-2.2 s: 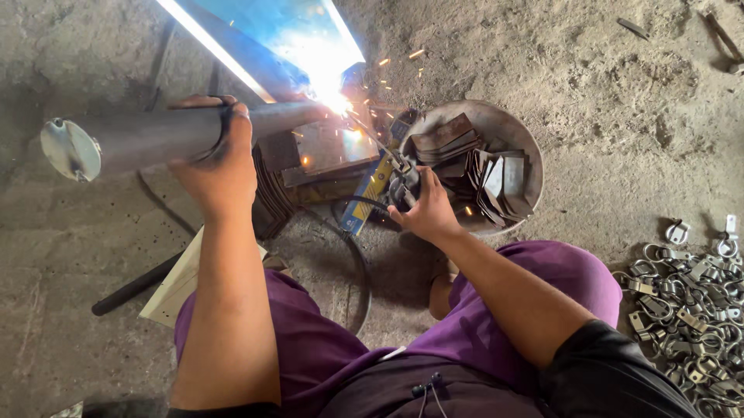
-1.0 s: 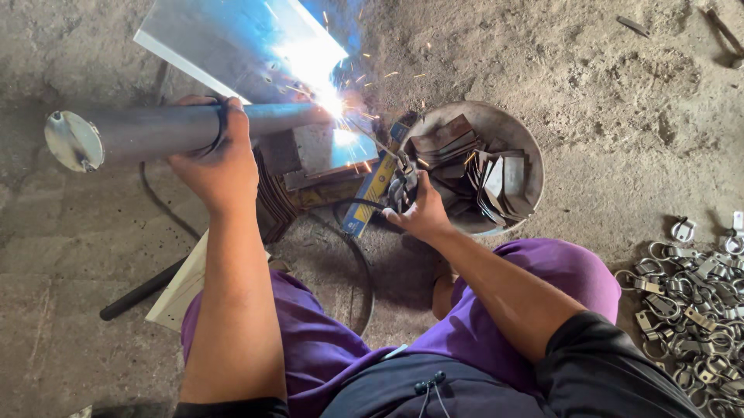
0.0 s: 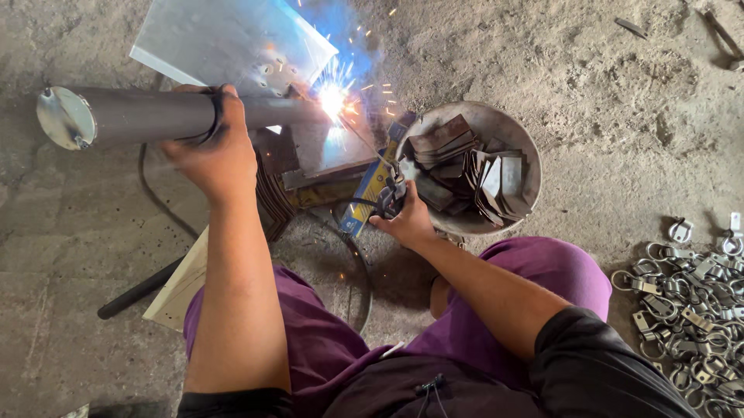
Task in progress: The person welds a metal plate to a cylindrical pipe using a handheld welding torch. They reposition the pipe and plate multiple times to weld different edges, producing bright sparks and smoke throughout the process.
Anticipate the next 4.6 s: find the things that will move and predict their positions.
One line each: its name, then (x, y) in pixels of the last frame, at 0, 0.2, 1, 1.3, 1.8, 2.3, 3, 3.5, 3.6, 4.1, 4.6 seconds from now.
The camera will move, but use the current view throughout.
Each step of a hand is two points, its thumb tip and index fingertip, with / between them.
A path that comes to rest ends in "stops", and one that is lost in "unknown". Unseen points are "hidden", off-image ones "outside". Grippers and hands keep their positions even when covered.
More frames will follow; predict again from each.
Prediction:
dark pipe with metal plate: (253, 113) (253, 111) (251, 109) (249, 110) (246, 109) (248, 112) (293, 139) (335, 175) (344, 179) stops
welding torch (electrode holder): (392, 194) (392, 194) (396, 187) (395, 186) (398, 171) (396, 174) (431, 126) (420, 126) (418, 129) (409, 134) (406, 134)
left hand: (228, 90)/(208, 93) (228, 89)/(207, 92) (225, 89)/(198, 90) (222, 88)/(199, 89) (220, 88)/(197, 91) (220, 89)/(205, 94) (284, 172)/(263, 165) (357, 258)/(361, 248) (365, 267)/(374, 259) (372, 274)/(385, 266) (373, 274)/(385, 266)
right hand: (372, 220)/(397, 188) (370, 220)/(397, 189) (367, 215)/(389, 186) (371, 208)/(397, 175) (369, 201)/(391, 173) (371, 203)/(394, 171) (403, 170)/(447, 102) (407, 174)/(432, 97) (408, 174)/(428, 101) (405, 177)/(412, 111) (404, 175)/(413, 111)

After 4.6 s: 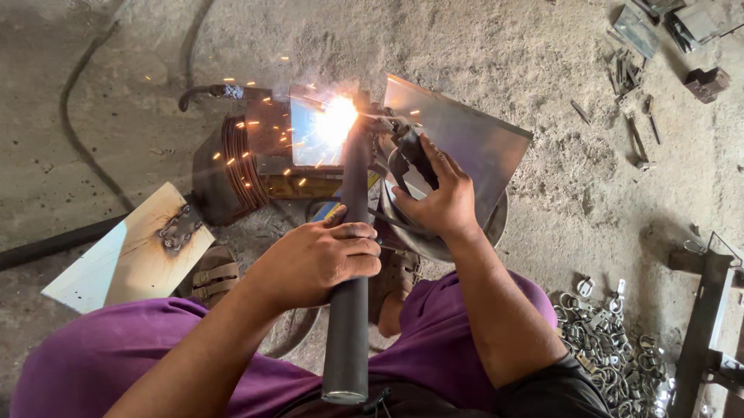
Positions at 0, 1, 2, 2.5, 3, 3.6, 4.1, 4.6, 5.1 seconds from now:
dark pipe with metal plate: (355, 180) (356, 180) (355, 177) (353, 177) (352, 176) (349, 167) stops
welding torch (electrode holder): (410, 151) (419, 144) (437, 141) (439, 141) (441, 142) (438, 151) (441, 158) stops
left hand: (359, 275)/(372, 270) (358, 274)/(373, 264) (355, 278)/(368, 262) (350, 276)/(364, 260) (347, 279)/(362, 256) (351, 261)/(351, 241) (348, 254)/(346, 236) stops
right hand: (395, 188)/(425, 133) (402, 182)/(433, 126) (414, 176)/(451, 126) (415, 175)/(453, 126) (416, 177)/(454, 129) (414, 182)/(451, 136) (415, 188)/(451, 147) (413, 190)/(447, 149) (412, 192)/(442, 155)

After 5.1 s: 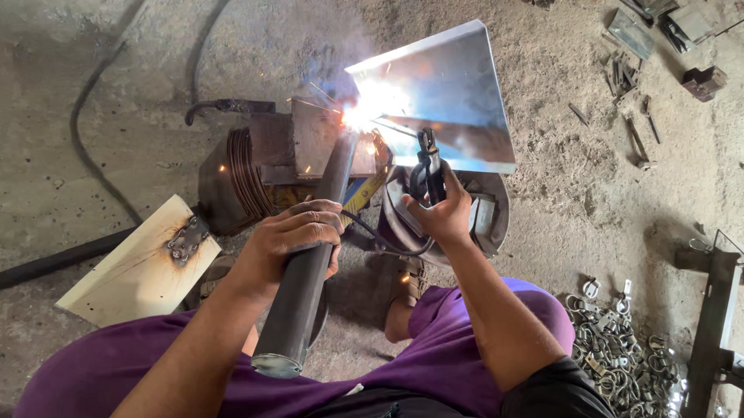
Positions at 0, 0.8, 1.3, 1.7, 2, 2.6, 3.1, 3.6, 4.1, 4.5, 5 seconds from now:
dark pipe with metal plate: (337, 172) (342, 180) (349, 183) (350, 186) (349, 186) (347, 188) (347, 187) (347, 185) (348, 187) (348, 187) (340, 179)
welding torch (electrode holder): (430, 168) (445, 161) (438, 155) (432, 158) (429, 157) (428, 158) (431, 159) (430, 157) (431, 159) (428, 159) (439, 152)
left hand: (338, 264)/(333, 242) (346, 266)/(344, 251) (359, 288)/(363, 282) (356, 295)/(363, 284) (355, 293)/(362, 282) (356, 291)/(361, 283) (354, 292)/(358, 283) (357, 288)/(361, 281) (355, 290)/(361, 282) (356, 287)/(359, 281) (361, 271)/(358, 264)
right hand: (405, 197)/(434, 160) (412, 191)/(444, 152) (414, 192)/(454, 141) (411, 193)/(448, 142) (410, 195)/(445, 142) (410, 196)/(444, 143) (410, 195)/(445, 143) (410, 194)/(447, 144) (412, 196)/(447, 144) (409, 198)/(445, 147) (414, 192)/(455, 143)

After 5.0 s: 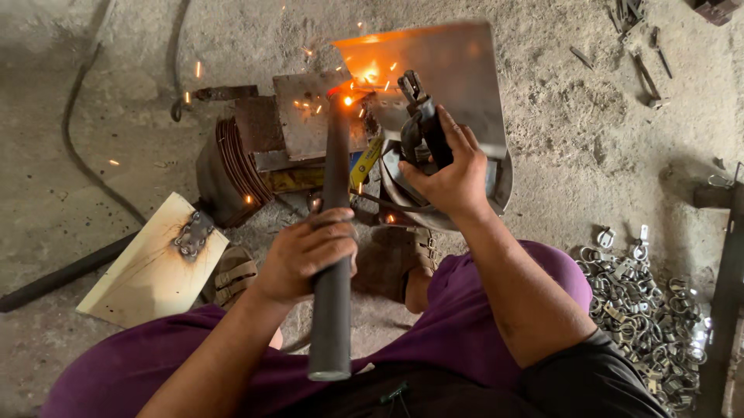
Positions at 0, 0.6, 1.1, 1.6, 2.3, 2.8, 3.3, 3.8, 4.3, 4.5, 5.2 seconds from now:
dark pipe with metal plate: (336, 163) (281, 124) (280, 112) (280, 103) (485, 13) stops
dark pipe with cream-backed metal plate: (157, 261) (157, 261) (157, 261) (157, 261) (157, 261) (157, 261) (52, 341) (110, 280) (212, 310) (317, 194) (443, 160)
welding torch (electrode holder): (424, 120) (440, 113) (448, 111) (555, 139) (560, 141) (491, 126) (497, 125) (493, 133) (492, 126) (499, 123) (538, 145)
left hand: (359, 256)/(352, 249) (248, 160)/(217, 144) (274, 121)/(243, 113) (310, 101)/(268, 83) (233, 168)/(216, 151) (114, 323)/(109, 325) (145, 274)/(109, 270) (124, 245)/(100, 243) (55, 189)/(14, 193) (128, 133)/(94, 115) (364, 181)/(377, 170)
right hand: (405, 166)/(440, 106) (411, 148)/(454, 104) (418, 148)/(462, 102) (514, 157)/(563, 123) (535, 151)/(561, 132) (475, 134)/(497, 107) (479, 136)/(505, 110) (473, 144)/(500, 122) (473, 142)/(498, 115) (479, 142)/(503, 113) (522, 153)/(534, 137)

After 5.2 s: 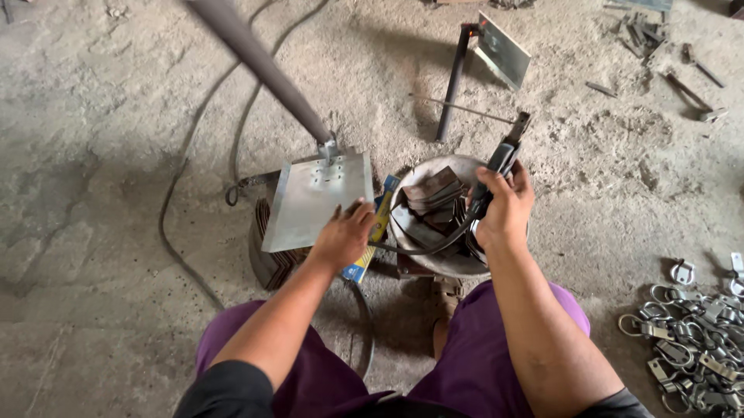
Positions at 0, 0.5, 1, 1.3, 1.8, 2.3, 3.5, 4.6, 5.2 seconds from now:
dark pipe with cream-backed metal plate: (317, 192) (331, 205) (332, 207) (338, 205) (342, 201) (342, 202) (341, 203) (345, 201) (383, 179)
welding torch (electrode holder): (500, 163) (458, 182) (394, 193) (391, 195) (395, 201) (393, 200) (392, 200) (398, 198) (355, 205)
left hand: (365, 228)/(374, 216) (369, 261)/(387, 245) (364, 280)/(368, 251) (317, 267)/(310, 238) (320, 263)/(314, 241) (330, 267)/(323, 243) (340, 266)/(332, 244) (321, 261)/(302, 250) (361, 264)/(358, 258)
right hand: (481, 173)/(499, 156) (439, 186)/(455, 179) (373, 205)/(399, 197) (369, 208)/(401, 194) (371, 215)/(398, 198) (370, 217)/(399, 200) (371, 219)/(398, 201) (375, 213)/(401, 193) (371, 229)/(361, 188)

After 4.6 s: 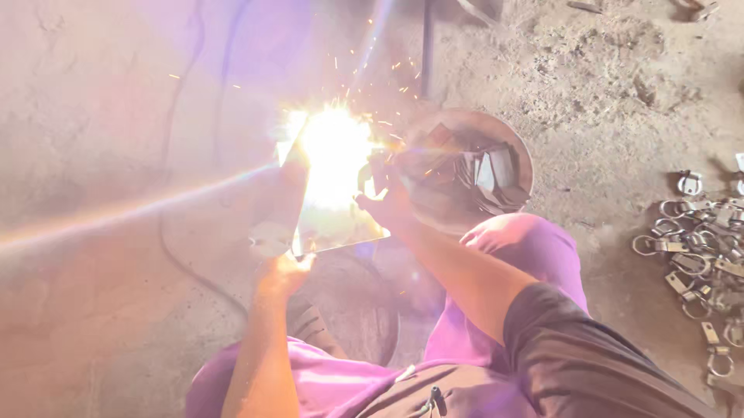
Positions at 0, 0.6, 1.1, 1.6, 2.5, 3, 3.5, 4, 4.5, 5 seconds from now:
dark pipe with cream-backed metal plate: (325, 186) (351, 157) (346, 149) stops
welding torch (electrode holder): (375, 174) (331, 191) (323, 182) stops
left hand: (311, 254)/(290, 247) (353, 248)/(350, 242) (348, 251)/(342, 244) (350, 249)/(344, 241) stops
right hand: (355, 194)/(378, 167) (353, 213)/(333, 173) (348, 202)/(318, 171) stops

